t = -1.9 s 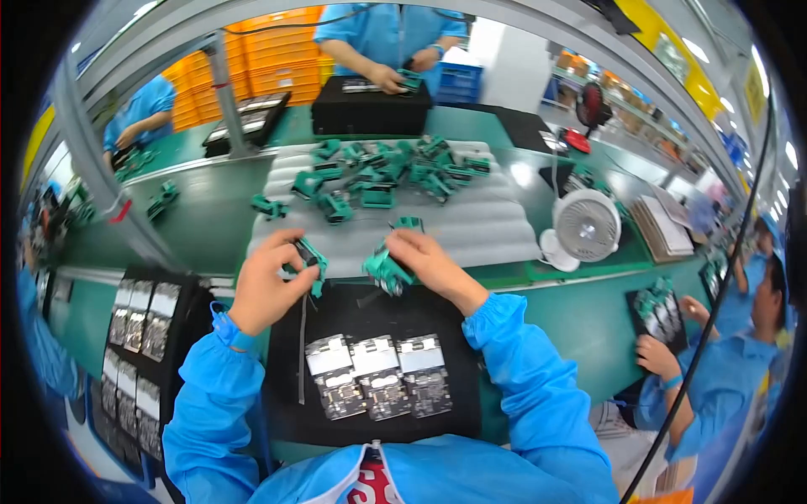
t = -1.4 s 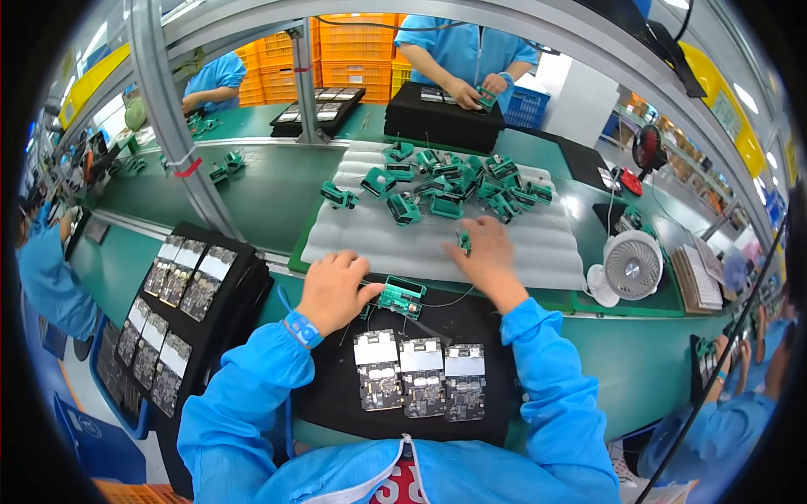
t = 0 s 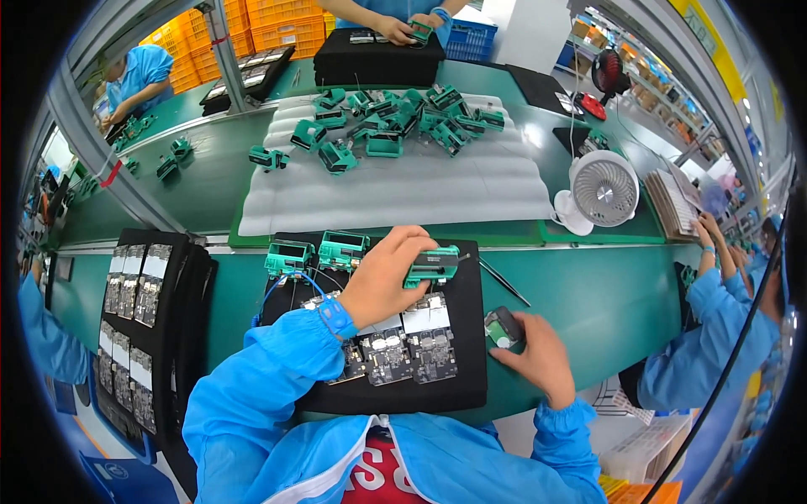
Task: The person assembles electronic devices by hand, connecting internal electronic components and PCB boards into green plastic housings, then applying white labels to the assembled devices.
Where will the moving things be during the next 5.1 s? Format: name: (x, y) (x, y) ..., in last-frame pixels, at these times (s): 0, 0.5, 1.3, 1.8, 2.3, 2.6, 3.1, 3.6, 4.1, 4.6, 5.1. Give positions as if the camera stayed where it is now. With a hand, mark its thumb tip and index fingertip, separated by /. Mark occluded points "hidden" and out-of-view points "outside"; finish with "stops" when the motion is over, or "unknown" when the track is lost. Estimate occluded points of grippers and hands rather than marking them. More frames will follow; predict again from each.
green plastic housing: (343, 249) (343, 249) (343, 249) (343, 249) (343, 249) (343, 249) (343, 249) (349, 252) (375, 259) (373, 273) (375, 276)
green plastic housing: (432, 265) (420, 255) (420, 271) (428, 273) (429, 274) (431, 274) (447, 274) (435, 267) stops
small flat black pressing tool: (503, 330) (440, 323) (439, 357) (441, 355) (432, 308) (425, 303) (462, 318) (449, 338) (391, 339) (401, 353) (400, 354)
left hand: (427, 285)/(436, 248) (427, 275)/(416, 230) (422, 298)/(415, 248) (422, 297)/(425, 250) (421, 295)/(427, 244) (414, 300)/(431, 247) (444, 301)/(434, 248) (342, 264)/(342, 220) (382, 284)/(373, 235) (376, 298)/(369, 251) (376, 300)/(373, 253)
right hand: (500, 347)/(515, 320) (435, 339)/(435, 322) (431, 366)/(434, 354) (433, 364)/(436, 350) (441, 313)/(438, 300) (441, 312)/(436, 305) (458, 326)/(456, 315) (454, 339)/(452, 330) (397, 350)/(397, 331) (407, 362)/(402, 349) (406, 363)/(401, 349)

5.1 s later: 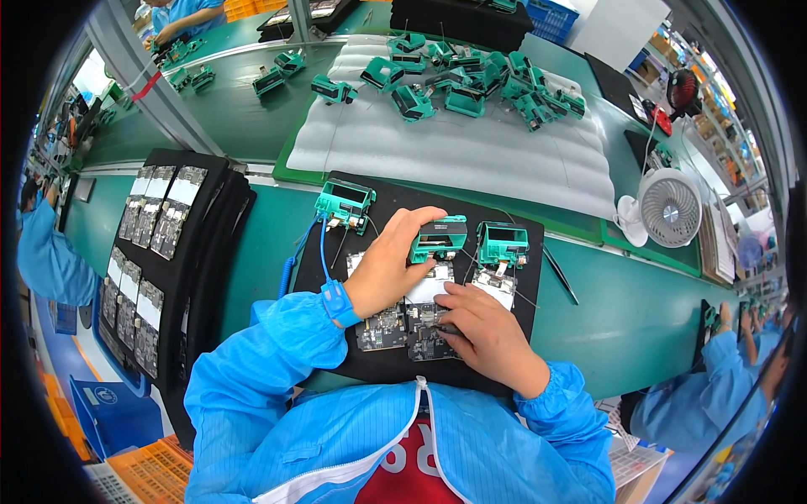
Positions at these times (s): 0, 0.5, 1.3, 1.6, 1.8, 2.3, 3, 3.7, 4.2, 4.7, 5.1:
green plastic housing: (344, 204) (344, 204) (344, 204) (344, 204) (350, 205) (378, 208) (371, 221) (379, 223) (384, 225) stops
green plastic housing: (438, 239) (445, 240) (447, 236) (426, 218) stops
circuit board with white shield: (378, 318) (378, 318) (378, 318) (378, 318) (378, 318) (378, 318) (374, 301) stops
small flat black pressing tool: (449, 329) (462, 308) (436, 274) (441, 275) (445, 263) (400, 293) (411, 329) (410, 329) (422, 278) (387, 267) (391, 267)
left hand: (431, 264)/(441, 214) (430, 264)/(448, 214) (419, 266)/(450, 211) (362, 210)/(354, 157) (346, 218)/(346, 168) (384, 232)/(372, 180) (376, 250)/(367, 195) (375, 249)/(374, 198) (377, 251)/(375, 196) (375, 252)/(378, 194) (370, 255)/(379, 197)
right hand: (446, 337)/(446, 323) (454, 320)/(454, 304) (450, 281)/(447, 272) (450, 280)/(441, 267) (449, 271)/(443, 256) (396, 311)/(393, 294) (411, 338)/(400, 324) (411, 338)/(398, 322) (410, 288)/(403, 274) (395, 268)/(387, 258) (398, 268)/(389, 257)

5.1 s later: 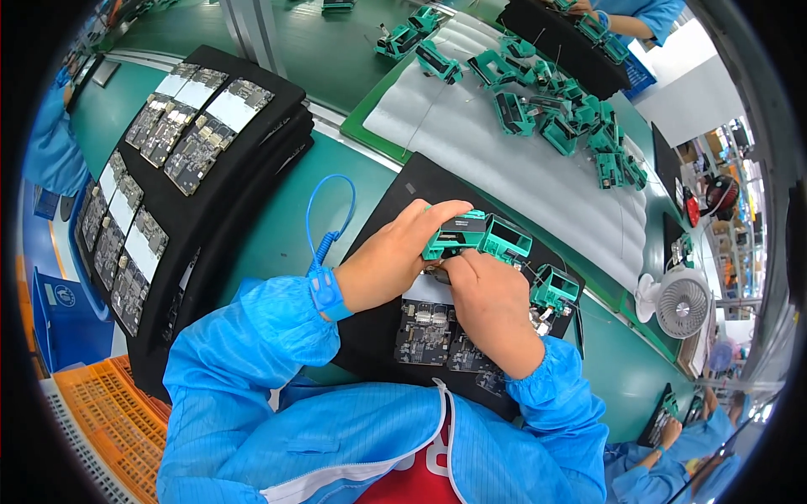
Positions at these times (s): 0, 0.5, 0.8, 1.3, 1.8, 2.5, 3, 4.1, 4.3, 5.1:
green plastic housing: (456, 234) (449, 230) (436, 218) (415, 202) (427, 190) (600, 325) (625, 358) stops
green plastic housing: (507, 242) (507, 242) (507, 242) (507, 242) (515, 224) (621, 344) (641, 359) stops
green plastic housing: (555, 290) (555, 290) (555, 290) (555, 290) (579, 268) (636, 366) (653, 366) stops
circuit board with white shield: (426, 318) (426, 318) (426, 318) (426, 318) (444, 306) (591, 377) (613, 399) stops
circuit board with white shield: (465, 350) (465, 350) (465, 350) (465, 350) (500, 324) (608, 388) (626, 397) stops
circuit board with white shield: (536, 328) (536, 328) (536, 328) (536, 328) (545, 344) (621, 401) (638, 399) stops
black foam mat: (454, 297) (454, 297) (454, 297) (459, 304) (488, 306) (594, 375) (619, 387) stops
small flat black pressing tool: (439, 273) (441, 285) (563, 349) (556, 371) (558, 382) stops
metal tweezers: (580, 333) (580, 333) (580, 333) (580, 333) (580, 333) (580, 333) (580, 333) (580, 333) (580, 333) (577, 311)
circuit board with white shield: (139, 270) (139, 270) (139, 270) (139, 270) (139, 270) (139, 270) (139, 270) (151, 256) (150, 274) (423, 292)
circuit board with white shield: (183, 117) (183, 117) (183, 117) (183, 117) (183, 117) (183, 117) (183, 117) (188, 110) (238, 81) (469, 317)
circuit board with white shield: (218, 136) (218, 136) (218, 136) (218, 136) (218, 136) (218, 136) (218, 136) (233, 137) (281, 134) (513, 343)
left hand: (425, 256)/(466, 204) (431, 255)/(455, 195) (418, 244)/(430, 183) (377, 215)/(384, 164) (363, 186)/(362, 128) (496, 316)/(510, 292) (406, 343)/(422, 314) (172, 302)/(141, 276) (174, 311)/(124, 269) (416, 342)/(437, 302)
right hand: (453, 281)/(450, 269) (453, 290)/(450, 277) (556, 351)/(575, 332) (514, 372)/(546, 357) (534, 390)/(542, 355) (601, 423)/(602, 408) (606, 371)/(617, 354) (235, 76)/(258, 65) (300, 56)/(320, 44) (575, 327)/(590, 316)

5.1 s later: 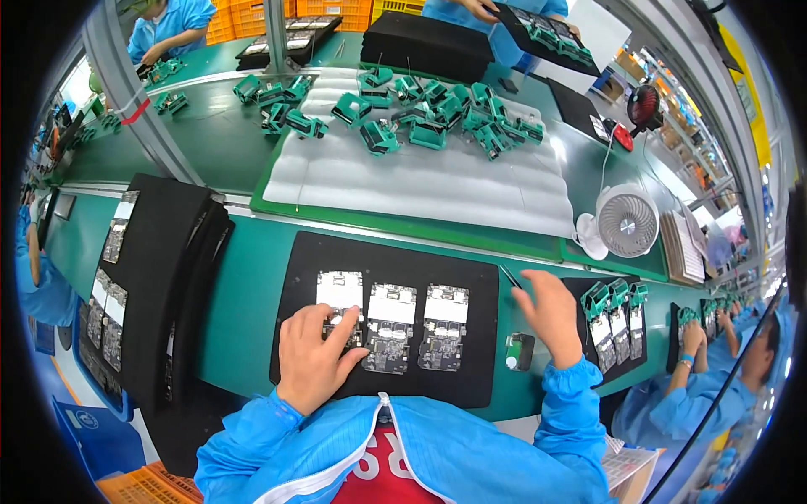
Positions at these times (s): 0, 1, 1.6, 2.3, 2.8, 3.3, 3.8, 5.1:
metal tweezers: (511, 278) (459, 311) (454, 309) (410, 312) (395, 305) (369, 295) (349, 295) (517, 290)
left hand: (358, 355)/(354, 313) (436, 377)/(452, 337) (438, 377)/(451, 336) (402, 377)/(404, 327) (404, 376)/(406, 329) (387, 374)/(376, 327) (363, 362)/(354, 323) (358, 337)/(358, 307)
right hand: (516, 293)/(527, 278) (458, 322)/(465, 312) (456, 320)/(458, 306) (414, 315)/(421, 308) (403, 316)/(402, 301) (378, 300)/(382, 289) (356, 298)/(362, 290) (512, 286)/(517, 270)

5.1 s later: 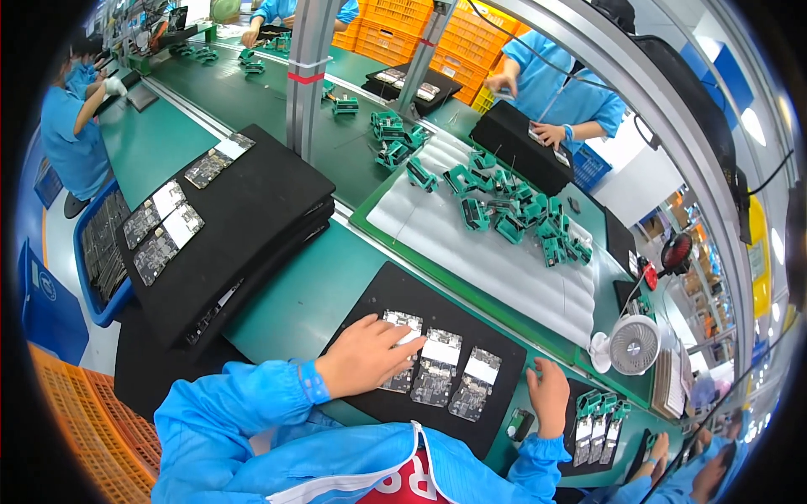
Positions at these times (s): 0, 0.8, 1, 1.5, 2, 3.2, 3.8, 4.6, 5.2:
metal tweezers: (536, 373) hidden hidden hidden hidden (544, 389) stops
green plastic housing: (422, 175) (427, 170) (415, 206) (403, 292) (410, 306) (404, 288) hidden hidden (407, 287)
green plastic housing: (392, 155) (392, 155) (392, 155) (392, 155) (391, 166) (454, 305) (456, 300) (452, 294) (448, 290)
green plastic housing: hidden hidden hidden hidden hidden (465, 289) (511, 320) (505, 333) (503, 322)
left hand: (405, 367)/(418, 342) (414, 318)/(424, 299) (392, 271)/(387, 239) (414, 302)/(411, 268) (412, 322)/(416, 288) (401, 295)/(414, 260) (446, 312)/(476, 286) (504, 308)/(510, 283) (491, 335)/(512, 310)
right hand: (530, 370)/(538, 359) (427, 185)/(436, 172) (426, 207)/(423, 203) (416, 221)/(413, 206) (379, 152)/(396, 134) (487, 308)/(481, 305) (496, 341)/(501, 310) (524, 358)/(512, 338) (511, 420)/(530, 400)

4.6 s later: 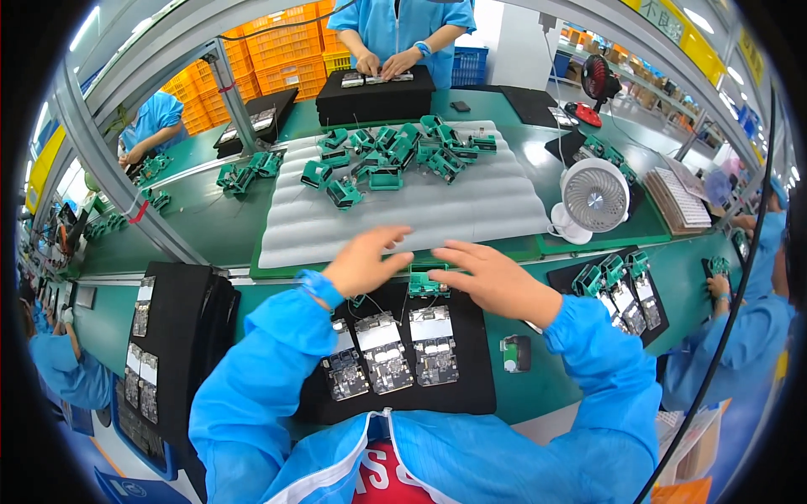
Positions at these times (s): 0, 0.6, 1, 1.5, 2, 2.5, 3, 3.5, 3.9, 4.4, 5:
small flat black pressing tool: (516, 353) (507, 348) (447, 312) (440, 368) (439, 368) (442, 311) (431, 309) (429, 307) (434, 303) (414, 309) (387, 392)
green plastic housing: (356, 281) (346, 281) (346, 281) (346, 281) (346, 281) (346, 281) (346, 281) (348, 281) (348, 276) (377, 285) (369, 294)
left hand: (407, 260)/(404, 231) (421, 289)/(422, 254) (434, 291)/(424, 249) (436, 306)/(431, 264) (438, 309)/(437, 266) (434, 309)/(443, 267) (427, 305)/(446, 263) (337, 289)/(345, 256) (342, 295)/(354, 258) (384, 304)/(371, 260) (373, 316)/(362, 278)
right hand: (469, 289)/(434, 283) (507, 353)/(514, 322) (450, 320)/(443, 310) (442, 376)/(438, 360) (439, 376)/(433, 360) (448, 319)/(450, 311) (447, 315)/(446, 310) (437, 311)/(433, 301) (438, 314)/(434, 301) (409, 319)/(407, 309) (391, 400)/(382, 390)

